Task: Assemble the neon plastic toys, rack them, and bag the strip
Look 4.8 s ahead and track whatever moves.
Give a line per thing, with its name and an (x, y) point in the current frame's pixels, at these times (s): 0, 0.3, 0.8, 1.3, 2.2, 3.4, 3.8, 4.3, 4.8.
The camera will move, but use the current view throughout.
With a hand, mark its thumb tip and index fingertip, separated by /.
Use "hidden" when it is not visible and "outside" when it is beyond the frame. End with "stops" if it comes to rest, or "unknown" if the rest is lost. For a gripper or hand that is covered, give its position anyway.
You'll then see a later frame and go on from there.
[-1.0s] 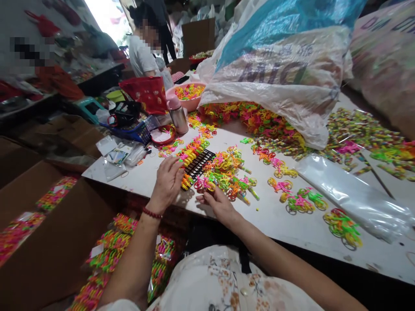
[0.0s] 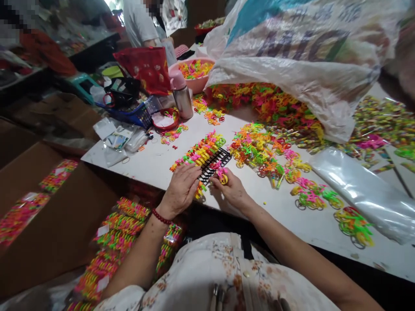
black plastic rack with neon toys: (205, 161) (205, 160) (204, 158) (205, 159) (204, 159) (202, 156) (202, 158) (200, 156) (199, 152)
pink toy bicycle: (220, 174) (207, 176) (203, 182) (204, 184) hidden hidden hidden hidden hidden
orange toy bicycle: hidden hidden hidden hidden (272, 169) (200, 182) (203, 180) hidden hidden
yellow and green toy bicycle: hidden hidden hidden hidden hidden hidden hidden (270, 163) (204, 169)
left hand: (197, 182)/(204, 172) (196, 183)/(203, 171) (197, 185)/(202, 167) (205, 189)/(211, 171) (199, 188)/(204, 178) (199, 183)/(206, 167) (202, 184)/(208, 167) (199, 180)/(208, 166) (197, 177)/(201, 157)
right hand: (212, 178)/(214, 176) (203, 181)/(201, 182) (202, 189)/(199, 187) (201, 187)/(199, 186) (266, 172)/(267, 168) (196, 182)/(195, 181) (255, 167)/(252, 165) (270, 161)/(266, 159) (200, 174)/(199, 174)

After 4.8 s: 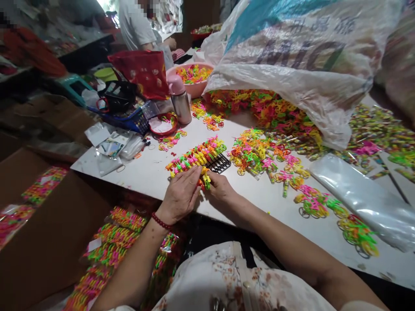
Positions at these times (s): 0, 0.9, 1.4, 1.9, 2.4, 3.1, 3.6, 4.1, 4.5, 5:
yellow and green toy bicycle: (205, 178) (205, 185) (210, 184) (208, 184) hidden hidden hidden hidden hidden hidden
orange and yellow toy bicycle: hidden hidden hidden (253, 176) (213, 175) (210, 183) hidden hidden hidden hidden
green and red toy bicycle: hidden hidden hidden hidden hidden hidden (256, 164) (213, 176) (209, 181) hidden
left hand: (199, 188)/(204, 168) (204, 187)/(212, 172) (210, 187)/(213, 174) (206, 187)/(212, 173) (205, 188)/(209, 167) (211, 188)/(217, 173) (207, 189)/(211, 178) (205, 187)/(209, 179) (206, 186)/(214, 171) (211, 190)/(213, 173)
right hand: (201, 183)/(200, 184) (210, 182)/(207, 181) (257, 171)/(255, 174) (249, 176)/(245, 176) (209, 180)/(208, 183) (207, 182)/(206, 184) (263, 168)/(260, 168) (207, 181)/(205, 182) (207, 185)/(204, 182) (241, 171)/(237, 172)

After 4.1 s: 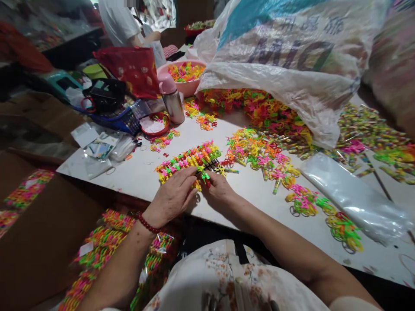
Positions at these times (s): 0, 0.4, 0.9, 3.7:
left hand: (195, 189)/(199, 181) (197, 189)/(205, 173) (202, 192)/(204, 175) (202, 188)/(212, 171)
right hand: (199, 182)/(197, 184) (199, 186)/(196, 184) (233, 171)/(229, 172) (200, 182)/(198, 181)

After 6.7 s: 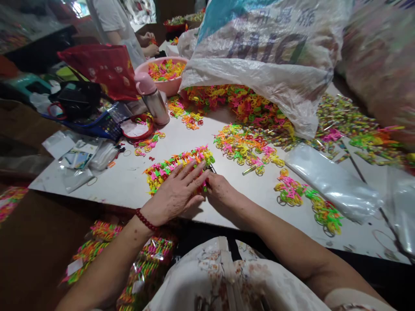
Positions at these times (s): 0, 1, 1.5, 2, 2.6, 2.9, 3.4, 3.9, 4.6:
black plastic rack with neon toys: (180, 171) (180, 170) (179, 169) (172, 172) (177, 173) (177, 173) (179, 168) (174, 173) (175, 174)
pink and yellow toy bicycle: hidden (243, 173) (209, 173) hidden hidden hidden hidden hidden hidden
yellow toy bicycle: hidden hidden hidden hidden hidden (243, 157) (211, 174) hidden hidden
left hand: (200, 195)/(207, 174) (204, 195)/(208, 178) (202, 191)/(212, 168) (206, 192)/(215, 171) (208, 191)/(215, 172) (209, 190)/(211, 178) (204, 184)/(213, 166) (213, 188)/(217, 169) (212, 189)/(217, 169)
right hand: (200, 183)/(199, 183) (244, 179)/(246, 172) (207, 176)/(204, 177) unknown

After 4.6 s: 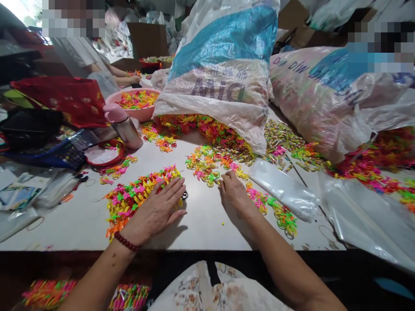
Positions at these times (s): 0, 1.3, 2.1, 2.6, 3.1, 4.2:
green and orange toy bicycle: (215, 179) (192, 186) (183, 195) hidden hidden hidden
green toy bicycle: hidden (191, 164) (191, 164) (191, 164) (190, 187) (182, 197)
left hand: (184, 209)/(189, 189) (182, 208)/(185, 182) (182, 209)/(185, 181) (182, 208)/(185, 180) (182, 208)/(185, 181) (184, 205)/(188, 187)
right hand: (221, 181)/(220, 181) (186, 194)/(189, 193) (185, 199)/(182, 199) (191, 189)/(195, 189) (182, 196)/(184, 198) (180, 200)/(176, 197)

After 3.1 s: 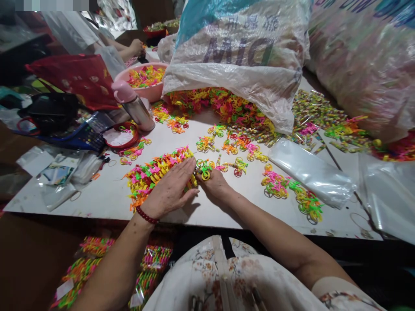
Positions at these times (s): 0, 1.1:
green toy bicycle: (204, 169) (196, 179)

